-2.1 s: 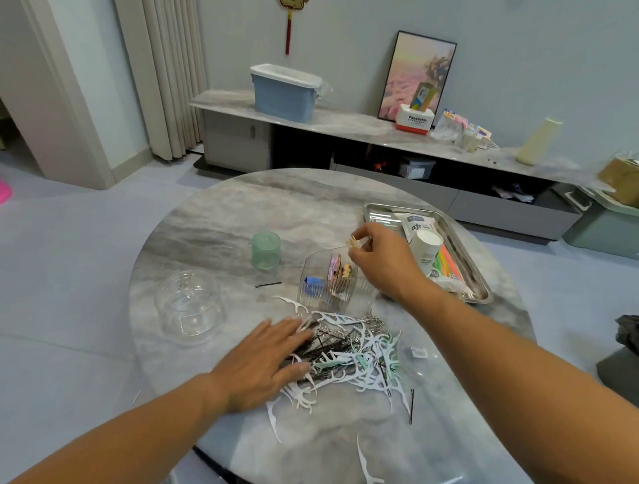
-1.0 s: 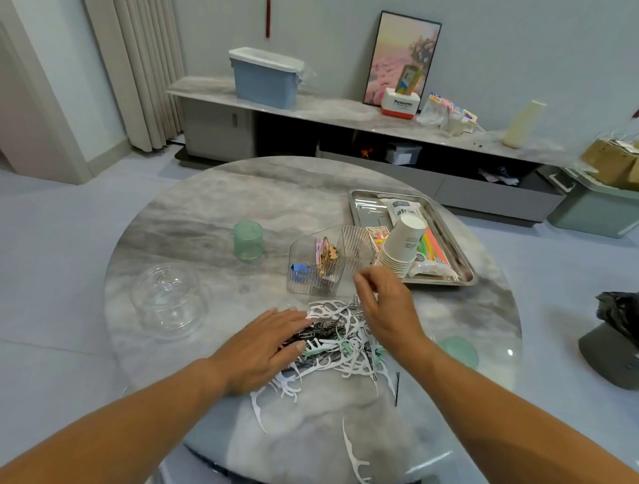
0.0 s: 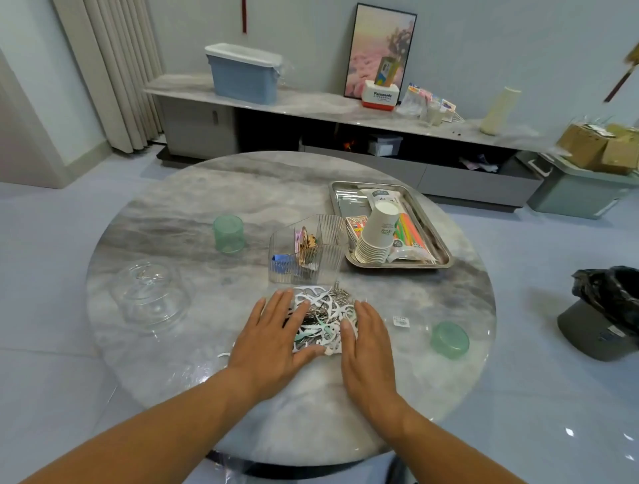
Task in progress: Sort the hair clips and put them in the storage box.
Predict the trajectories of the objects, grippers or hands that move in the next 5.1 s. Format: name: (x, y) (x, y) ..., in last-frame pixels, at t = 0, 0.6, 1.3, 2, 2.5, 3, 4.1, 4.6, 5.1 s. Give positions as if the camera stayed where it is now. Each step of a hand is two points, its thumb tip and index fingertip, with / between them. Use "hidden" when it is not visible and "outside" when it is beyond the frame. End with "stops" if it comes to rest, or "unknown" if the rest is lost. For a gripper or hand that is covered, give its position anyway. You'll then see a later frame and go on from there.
pile of floss picks and hairpins: (318, 319) (306, 329) (296, 339) (293, 354) (282, 351) (278, 343) (295, 342) stops
translucent green cup: (229, 234) (229, 234) (229, 234) (229, 234) (229, 234) (229, 234) hidden (238, 254) (215, 319)
left hand: (320, 341)/(306, 294) (300, 320)/(296, 286) (275, 356)/(278, 312) (286, 373)/(281, 320) (276, 302)/(276, 284) (250, 314)/(245, 301) (231, 245)/(248, 207) (251, 234)/(228, 247) (236, 337)/(222, 295)
right hand: (345, 320)/(354, 299) (324, 283)/(334, 271) (329, 319)/(331, 303) (297, 307)/(293, 304) (274, 390)/(293, 330) (308, 363)/(304, 341) (328, 302)/(330, 302) (313, 308)/(313, 307) (309, 350)/(312, 323)

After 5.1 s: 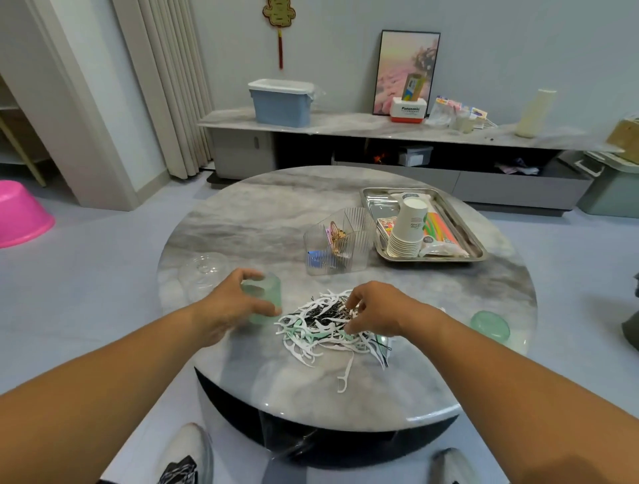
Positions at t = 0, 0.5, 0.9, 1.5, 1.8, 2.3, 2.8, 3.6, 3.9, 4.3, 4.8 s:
pile of floss picks and hairpins: (329, 325) (310, 327) (309, 331) (333, 331) stops
translucent green cup: (263, 298) (267, 333) stops
bunch of white floss picks: hidden hidden hidden (340, 288) (342, 288) (337, 285) (317, 291) (313, 290) (314, 291) (325, 283) (325, 296)
left hand: (280, 314)/(268, 280) (298, 281)/(276, 243) (294, 301)/(304, 282) (342, 286)/(341, 279) (338, 287)/(339, 276) (338, 282)/(334, 275) (315, 284)/(321, 273) (309, 260)/(323, 276) (302, 251)/(323, 275) (301, 241)/(342, 272) (321, 247)/(342, 283)
right hand: (345, 329)/(347, 307) (316, 349)/(309, 320) (321, 331)/(320, 324) (342, 279)/(340, 281) (343, 275)/(341, 278) (339, 285)/(341, 278) (388, 295)/(387, 291) (372, 311)/(374, 306) (374, 290)/(379, 286) (333, 276)/(334, 278) (355, 286)/(361, 302)

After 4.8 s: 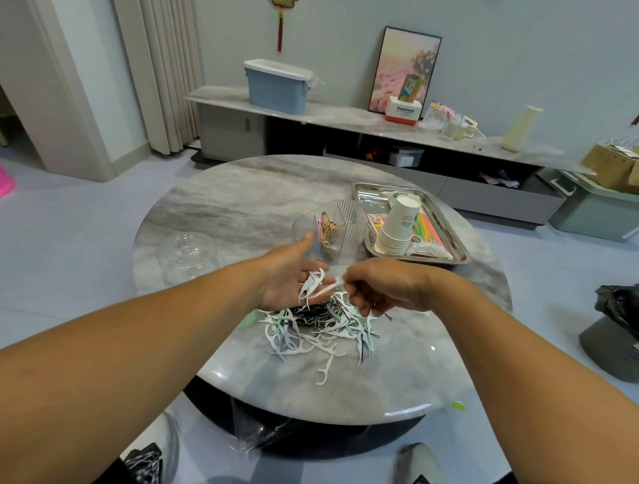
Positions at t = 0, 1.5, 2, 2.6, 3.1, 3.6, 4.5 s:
bunch of white floss picks: (313, 285) (296, 275) (305, 277) (328, 279) (327, 282) (330, 285) (317, 278)
left hand: (313, 235)/(330, 274) (299, 247)/(309, 260) (301, 240)/(317, 265) (325, 256)/(348, 269) (334, 281)/(345, 268) (338, 265)/(350, 274) (329, 277)/(340, 260)
right hand: (345, 277)/(350, 294) (358, 285)/(367, 267) (368, 260)/(367, 255) (343, 255)/(340, 251) (362, 246)/(360, 242) (341, 270)/(343, 265) (365, 245)/(365, 246)

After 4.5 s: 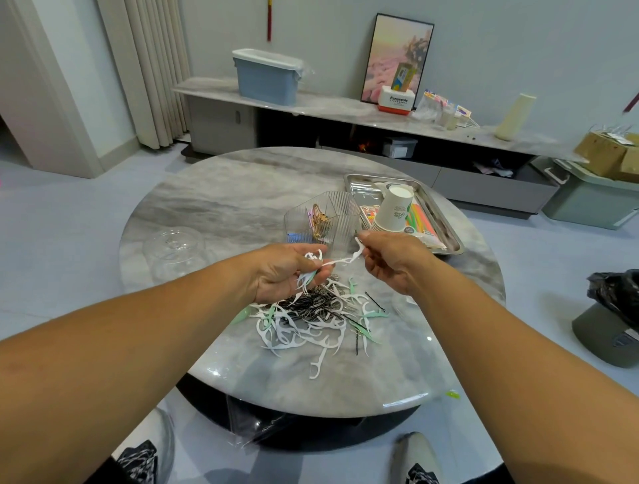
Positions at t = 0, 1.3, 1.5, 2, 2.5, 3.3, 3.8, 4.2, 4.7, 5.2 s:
bunch of white floss picks: (309, 271) (310, 271) (313, 272) (313, 275) (304, 261) (292, 260) (303, 291) (305, 325) (294, 332) (298, 330)
left hand: (321, 270)/(331, 252) (318, 267)/(331, 264) (318, 267)/(333, 269) (327, 230)/(334, 264) (304, 236)/(324, 241) (296, 248)/(308, 247) (304, 267)/(319, 270) (282, 285)/(328, 293) (287, 301)/(306, 299) (296, 299)/(318, 296)
right hand: (356, 236)/(357, 238) (330, 231)/(328, 227) (326, 249)/(324, 239) (324, 257)/(327, 258) (335, 298)/(343, 276) (349, 288)/(353, 285) (342, 257)/(336, 272) (321, 285)/(317, 290) (308, 339)/(297, 323) (321, 317)/(300, 300)

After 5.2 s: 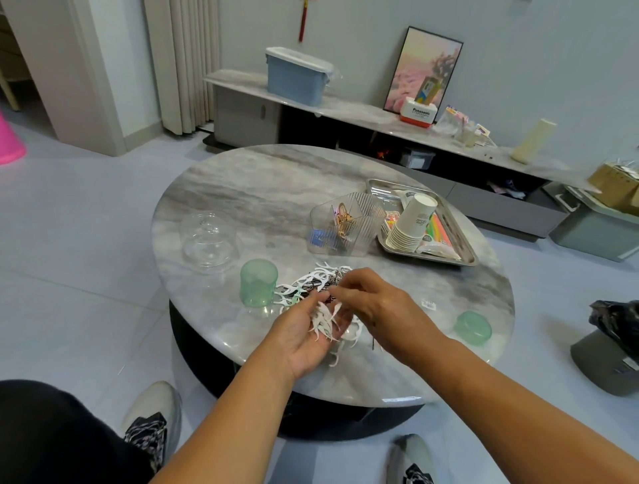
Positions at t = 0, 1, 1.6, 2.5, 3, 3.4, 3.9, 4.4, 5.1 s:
bunch of white floss picks: (323, 319) (307, 323) (306, 318) (307, 323) (305, 321) (320, 314) (322, 307) (331, 296) (347, 285)
left hand: (323, 290)/(344, 290) (301, 287)/(310, 293) (290, 284)/(314, 290) (292, 290)/(309, 288) (292, 286)/(307, 289) (294, 277)/(340, 288) (310, 279)/(320, 276) (316, 278)/(319, 276) (343, 272)/(347, 269)
right hand: (347, 308)/(329, 291) (350, 318)/(358, 312) (373, 277)/(368, 283) (331, 314)/(358, 322) (349, 306)/(357, 307) (341, 296)/(340, 294) (349, 266)/(349, 279) (344, 279)/(324, 284) (360, 258)/(360, 281)

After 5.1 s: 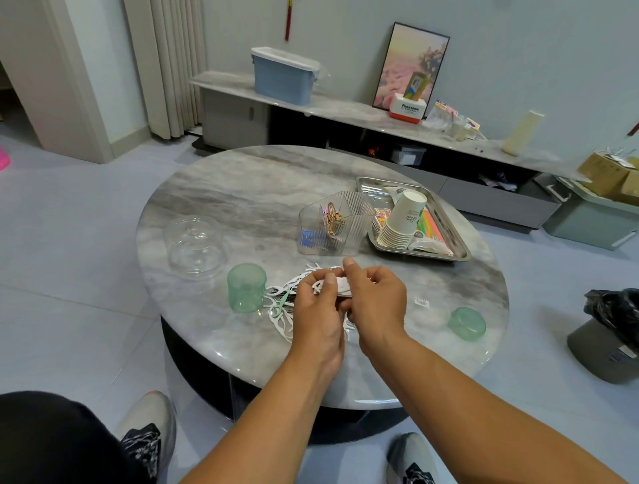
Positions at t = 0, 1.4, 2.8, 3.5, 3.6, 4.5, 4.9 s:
pile of floss picks and hairpins: (305, 291) (305, 291) (310, 300) (310, 294) (310, 294) (340, 321) (340, 321)
translucent green cup: (247, 287) (247, 287) (263, 252) (261, 278) (260, 278) (252, 275) (252, 275)
bunch of white floss picks: (336, 286) (342, 264) (274, 248) hidden hidden (251, 277) (251, 277)
left hand: (331, 273)/(335, 270) (283, 275)/(225, 246) (281, 276)/(268, 238) (293, 290)/(262, 232) (306, 276)/(291, 237) (315, 287)/(337, 286) (333, 303)/(350, 292)
right hand: (348, 258)/(349, 281) (347, 253)/(359, 263) (305, 344)/(315, 312) (318, 317)/(322, 309) (321, 314)/(324, 310) (323, 292)/(328, 271) (331, 273)/(332, 282)

